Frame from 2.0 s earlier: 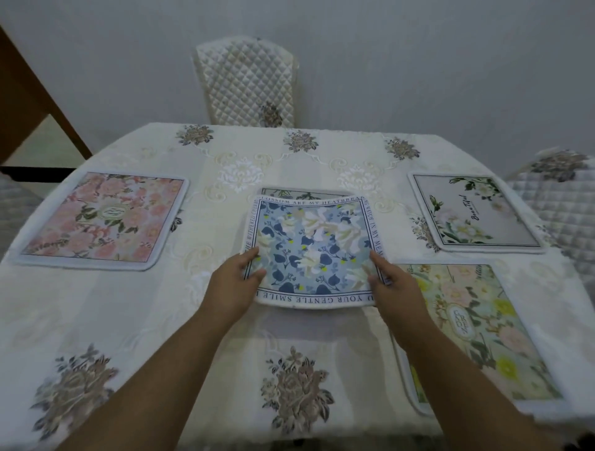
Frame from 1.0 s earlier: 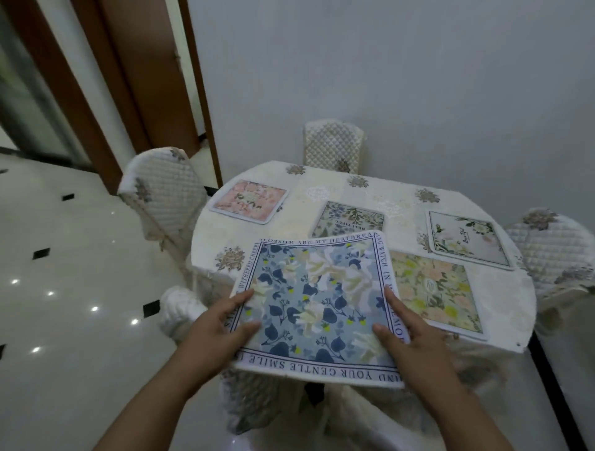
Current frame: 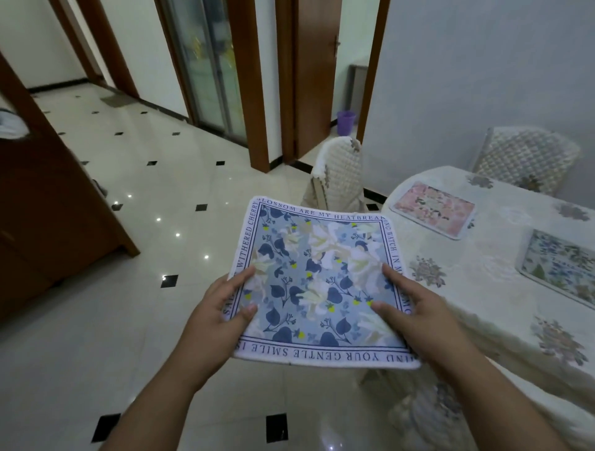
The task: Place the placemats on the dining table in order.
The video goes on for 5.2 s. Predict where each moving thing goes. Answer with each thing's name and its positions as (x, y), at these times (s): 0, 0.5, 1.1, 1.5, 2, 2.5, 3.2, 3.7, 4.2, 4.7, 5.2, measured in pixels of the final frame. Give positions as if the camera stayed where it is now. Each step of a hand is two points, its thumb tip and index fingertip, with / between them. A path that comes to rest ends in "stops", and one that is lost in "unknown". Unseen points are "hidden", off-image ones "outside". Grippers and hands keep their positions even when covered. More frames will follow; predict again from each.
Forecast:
blue floral placemat: (318, 277) (282, 189) (255, 130) (277, 112) (316, 94) (333, 86) (383, 93) (421, 97) (445, 108) (489, 142) (510, 184)
left hand: (252, 302)/(253, 268) (238, 205)/(234, 183) (223, 137)/(224, 122) (253, 111)/(258, 101) (298, 92)/(304, 83) (326, 83)/(334, 76) (380, 88)/(390, 84) (420, 93)/(431, 88) (447, 106)/(460, 104) (481, 137)/(497, 137) (501, 173)/(516, 174)
right hand: (374, 301)/(382, 261) (319, 202)/(324, 174) (281, 139)/(288, 120) (294, 128)/(306, 115) (325, 107)/(338, 99) (329, 97)/(341, 90) (373, 103)/(386, 98) (407, 106)/(421, 101) (428, 116)/(442, 109) (475, 150)/(493, 144) (497, 192)/(517, 198)

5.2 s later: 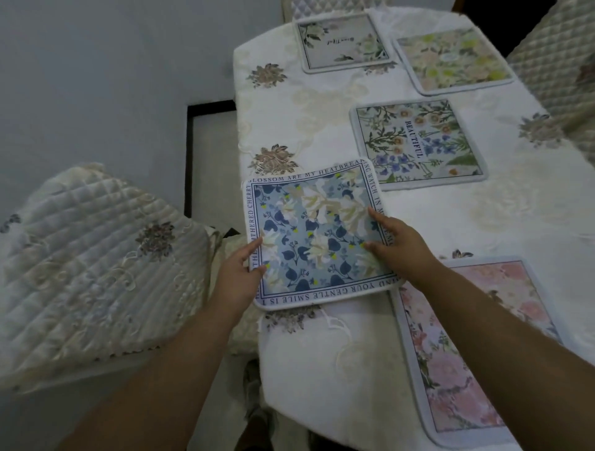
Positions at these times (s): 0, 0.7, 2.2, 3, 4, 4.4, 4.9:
blue floral placemat: (316, 233) (306, 220) (305, 217) (310, 220) (315, 210) stops
"BEAUTIFUL" wildflower placemat: (416, 140) (416, 140) (416, 140) (416, 140) (418, 140) (419, 151) (472, 214)
left hand: (265, 264)/(262, 235) (262, 251)/(253, 226) (292, 254)/(270, 228) (285, 189)/(257, 170) (391, 165)/(382, 157) (415, 189)/(391, 158) (423, 178)/(428, 175)
right hand: (365, 243)/(370, 207) (351, 233)/(365, 206) (338, 245)/(353, 218) (330, 181)/(344, 161) (435, 163)/(436, 162) (436, 176)/(456, 154) (545, 261)/(578, 219)

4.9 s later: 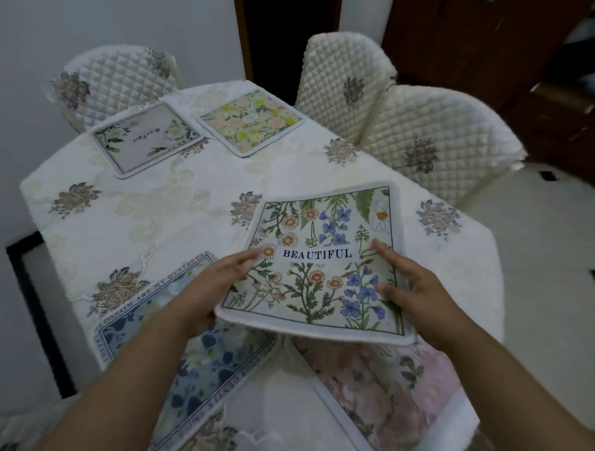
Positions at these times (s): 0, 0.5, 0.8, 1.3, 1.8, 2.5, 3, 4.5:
"BEAUTIFUL" wildflower placemat: (318, 259) outside hidden hidden hidden outside outside outside
left hand: (254, 263)/(262, 251) (376, 406)/(400, 352) outside unknown
right hand: (376, 283)/(375, 242) outside unknown

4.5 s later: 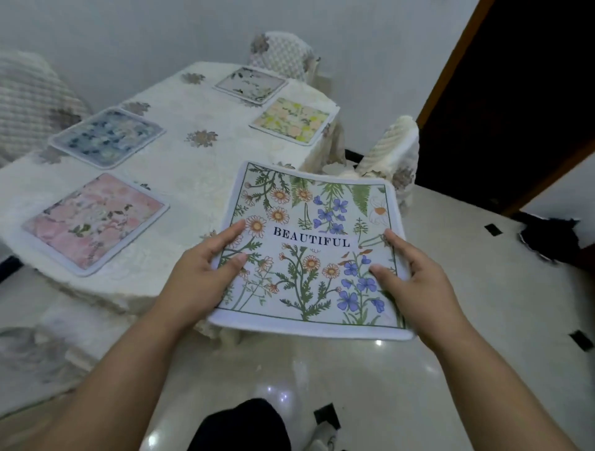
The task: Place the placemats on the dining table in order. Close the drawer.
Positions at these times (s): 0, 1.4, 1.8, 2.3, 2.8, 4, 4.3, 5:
"BEAUTIFUL" wildflower placemat: (312, 245) (234, 156) (234, 176) stops
left hand: (248, 254)/(245, 218) (221, 178)/(202, 168) (225, 194)/(208, 187) (227, 200)/(210, 192) (248, 188)/(233, 179) (211, 166)/(195, 164) (213, 169)/(180, 175) (254, 128)/(224, 126)
right hand: (373, 267)/(385, 230) (263, 140)/(252, 122) (258, 159)/(246, 145) (258, 165)/(249, 154) (256, 165)/(245, 156) (213, 163)/(208, 156) (219, 156)/(214, 148) (267, 112)/(260, 100)

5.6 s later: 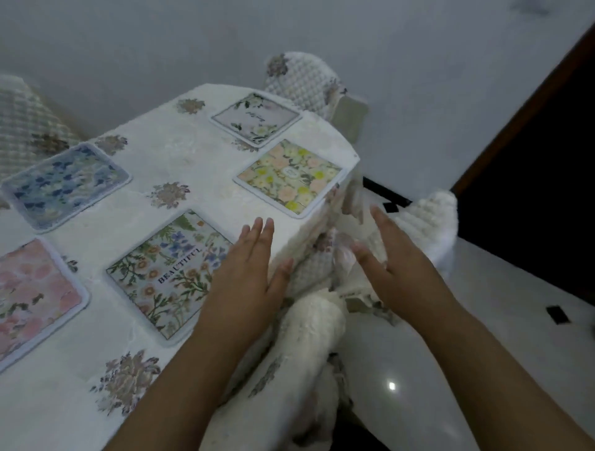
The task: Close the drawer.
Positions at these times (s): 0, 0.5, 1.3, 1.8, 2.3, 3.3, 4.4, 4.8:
left hand: (290, 256)/(268, 216) outside unknown
right hand: (357, 241)/(372, 201) outside unknown

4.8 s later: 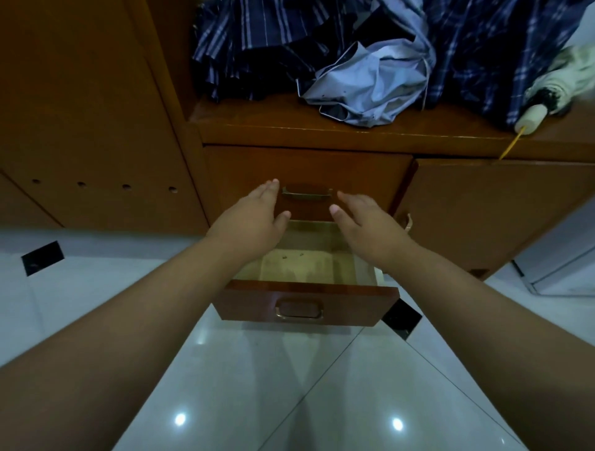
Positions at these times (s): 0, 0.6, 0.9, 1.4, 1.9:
lower wooden drawer: (303, 282) (298, 279) (297, 273) (299, 257) (300, 243)
left hand: (288, 211)/(275, 176) (265, 294)/(252, 307) (256, 297)/(255, 286) (266, 290)/(256, 253) (278, 261)/(262, 229)
right hand: (333, 206)/(339, 189) (326, 285)/(354, 309) (333, 278)/(354, 305) (326, 282)/(333, 262) (316, 252)/(330, 234)

